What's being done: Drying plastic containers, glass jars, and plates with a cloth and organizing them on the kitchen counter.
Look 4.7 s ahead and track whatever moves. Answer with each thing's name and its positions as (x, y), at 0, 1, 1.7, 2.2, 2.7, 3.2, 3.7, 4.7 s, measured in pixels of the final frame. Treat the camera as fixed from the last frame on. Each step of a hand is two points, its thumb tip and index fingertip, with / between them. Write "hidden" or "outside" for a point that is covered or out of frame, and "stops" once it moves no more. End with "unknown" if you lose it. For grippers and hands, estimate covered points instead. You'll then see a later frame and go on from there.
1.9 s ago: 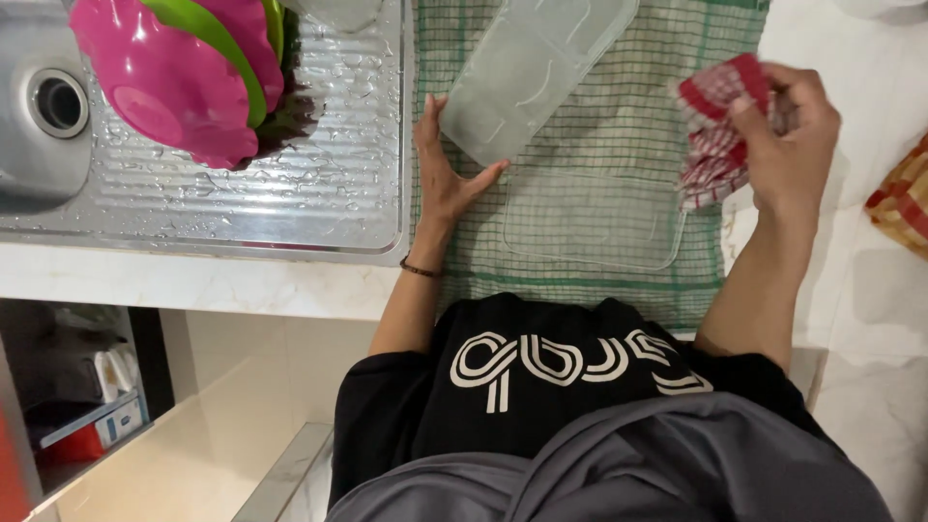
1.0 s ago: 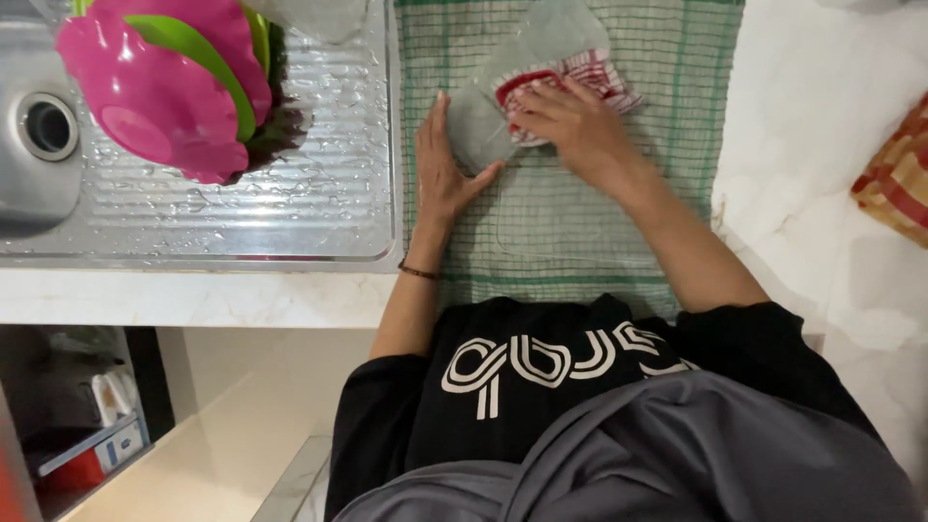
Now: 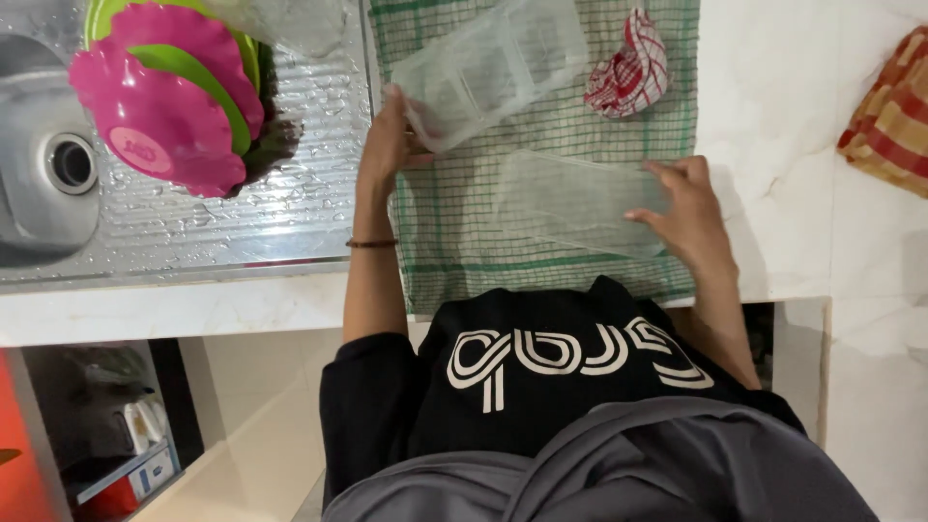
clear rectangular divided container: (489, 70) (525, 155) stops
clear rectangular lid: (583, 204) (527, 168) (524, 151) (520, 153) (514, 155) (522, 149) stops
left hand: (381, 84)/(426, 106) (427, 152)/(428, 147) (429, 159)/(428, 150) (436, 168)/(429, 156) (435, 171)/(430, 159) (466, 158)/(483, 104) (535, 190)/(501, 107) (542, 205)/(513, 110)
right hand: (622, 223)/(650, 158) (578, 207)/(559, 195) (567, 198)/(551, 177) (555, 192)/(552, 169) (560, 146)/(573, 101) (557, 151)/(576, 105) (523, 175)/(553, 98) (520, 162)/(543, 98)

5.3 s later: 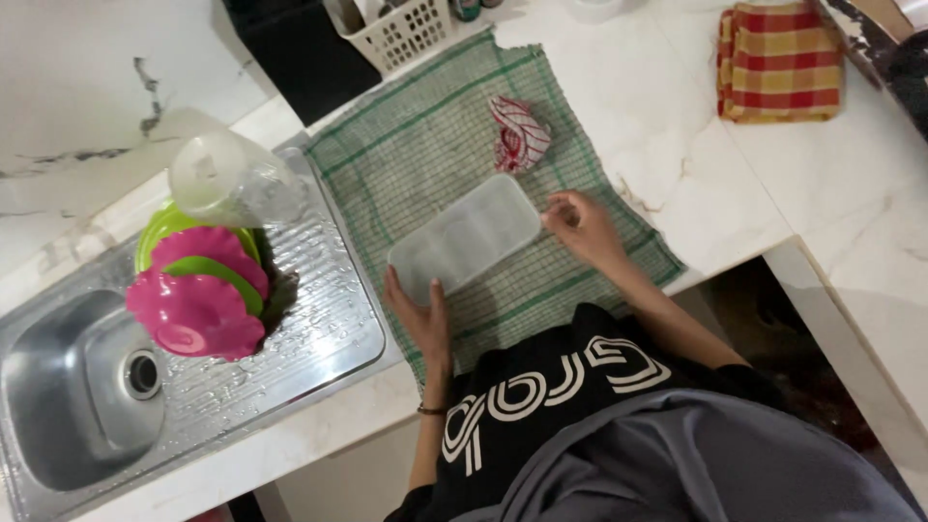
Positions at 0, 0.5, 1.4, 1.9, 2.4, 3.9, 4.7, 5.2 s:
clear rectangular divided container: (464, 241) (488, 252) (580, 152) (505, 200) (490, 196) outside (644, 17) (644, 17)
clear rectangular lid: (464, 238) (486, 247) (578, 150) (505, 199) (490, 195) outside (643, 14) (643, 14)
small translucent plastic tub: (594, 6) (594, 6) (594, 6) (594, 6) (594, 6) outside outside outside
left hand: (435, 280)/(391, 264) (421, 290)/(380, 266) (574, 213)/(532, 169) (500, 249)/(465, 215) (491, 240)/(456, 212) (655, 13)/outside (649, 26)/outside (669, 14)/outside
right hand: (544, 214)/(548, 196) (572, 240)/(574, 235) (666, 227)/(677, 189) (679, 77)/(686, 59) (623, 11)/outside outside outside outside

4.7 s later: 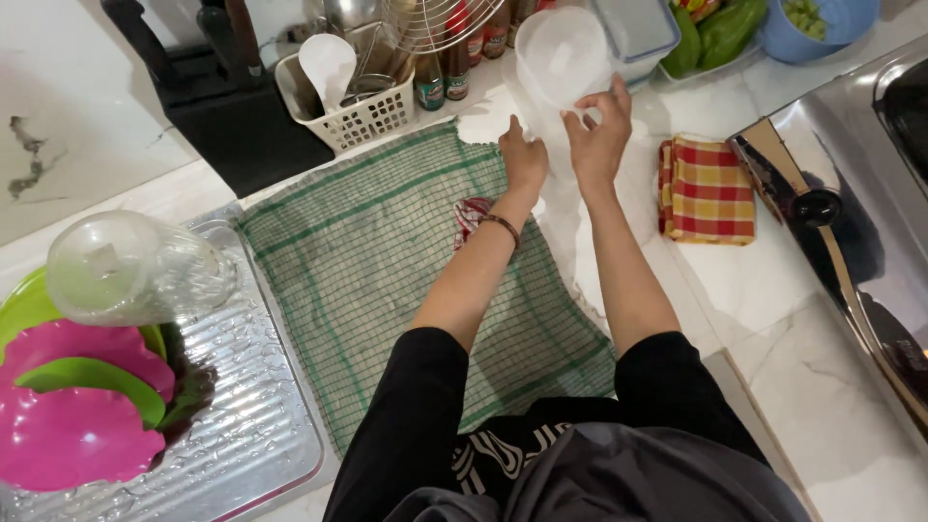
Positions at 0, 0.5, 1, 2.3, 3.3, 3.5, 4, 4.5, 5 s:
large clear jar: (138, 270) (138, 270) (138, 270) (138, 270) (125, 239) (100, 274) (69, 384) (192, 374) (321, 322)
left hand: (535, 141)/(509, 115) (549, 134)/(526, 110) (406, 299)/(390, 263) (29, 499)/outside outside outside outside (41, 486)/(48, 437) (263, 419)/(204, 365)
right hand: (565, 112)/(582, 108) (565, 117)/(581, 108) (577, 238)/(587, 219) (301, 401)/(316, 355) outside outside outside (121, 518)/(86, 464) (279, 399)/(291, 326)

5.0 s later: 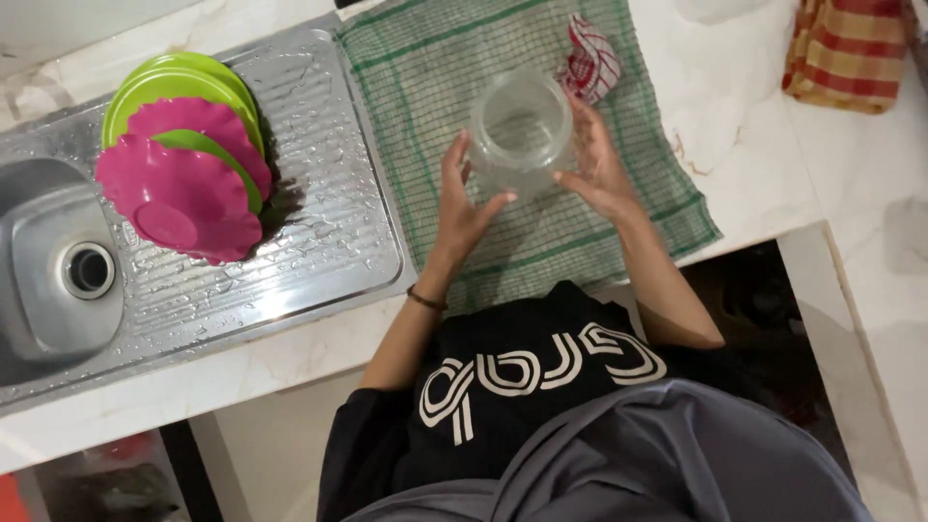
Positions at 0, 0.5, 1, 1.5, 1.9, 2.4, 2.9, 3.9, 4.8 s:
red and white checked cloth: (589, 62) (589, 62) (675, 73) (542, 134) (586, 194) (614, 54) (563, 56) (541, 95) (525, 142)
large clear jar: (522, 133) (542, 139) (547, 139) (521, 87) (576, 65) (553, 85) (506, 109) (484, 97) (478, 107)
left hand: (517, 198)/(461, 134) (537, 208)/(477, 140) (544, 216)/(483, 108) (525, 144)/(463, 72) (488, 122)/(449, 72) (510, 62)/(518, 22) (511, 145)/(459, 72) (447, 93)/(454, 44) (466, 135)/(424, 82)
right hand: (547, 173)/(570, 93) (633, 84)/(675, 39) (672, 81)/(702, 56) (528, 190)/(537, 145) (615, 194)/(606, 165) (597, 98)/(626, 48) (557, 141)/(564, 78) (523, 132)/(539, 86) (512, 176)/(525, 133)

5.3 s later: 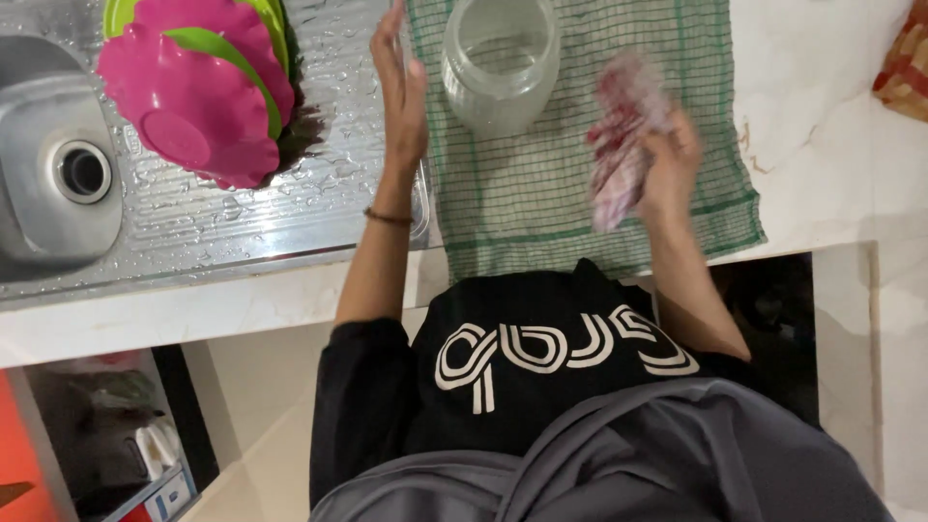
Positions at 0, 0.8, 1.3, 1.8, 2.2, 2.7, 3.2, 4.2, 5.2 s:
red and white checked cloth: (626, 133) (498, 140) (527, 63) outside (460, 18) outside (581, 11) (549, 127) (534, 71)
large clear jar: (500, 61) (475, 45) (476, 43) (462, 11) (469, 17) outside (555, 53) (531, 156) (534, 74)
left hand: (412, 59)/(391, 10) (461, 95)/(413, 72) (421, 25)/outside (502, 77)/outside (502, 90)/(398, 3) (550, 71)/outside (568, 124)/(483, 26) (487, 234)/(464, 121) (484, 109)/(456, 32)
right hand: (637, 137)/(640, 102) (528, 173)/(501, 148) (518, 109)/(523, 58) outside (492, 8)/outside (590, 13)/outside (640, 71)/(624, 42) (584, 200)/(568, 93) (585, 103)/(588, 25)

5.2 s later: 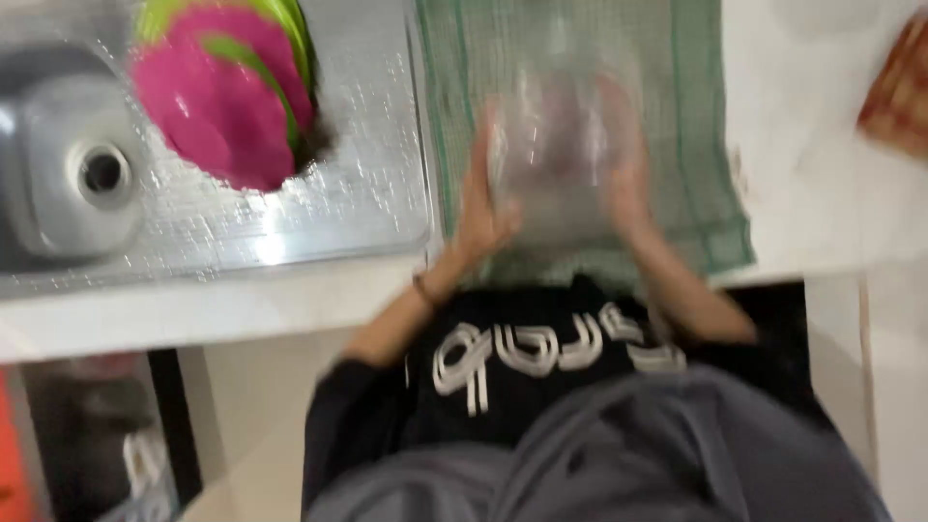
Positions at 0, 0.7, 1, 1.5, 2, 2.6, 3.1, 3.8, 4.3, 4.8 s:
red and white checked cloth: (558, 128) (579, 140) (543, 142) (549, 142) (558, 96) (555, 75) (572, 86) (570, 189) (549, 180) (601, 72)
large clear jar: (558, 130) (596, 129) (561, 132) (546, 156) (567, 102) (569, 108) (574, 94) (594, 68) (491, 73) (484, 84)
left hand: (513, 160)/(486, 88) (516, 202)/(498, 114) (463, 177)/(526, 152) (526, 156)/(484, 103) (543, 108)/(498, 65) (541, 100)/(495, 39) (543, 133)/(493, 59) (564, 154)/(496, 7) (429, 103)/(476, 62) (458, 110)/(431, 57)
right hand: (607, 161)/(609, 90) (677, 156)/(614, 105) (657, 202)/(622, 122) (590, 196)/(623, 108) (618, 124)/(632, 81) (610, 140)/(647, 82) (615, 133)/(651, 78) (615, 139)/(700, 6) (532, 197)/(534, 140) (613, 85)/(639, 36)

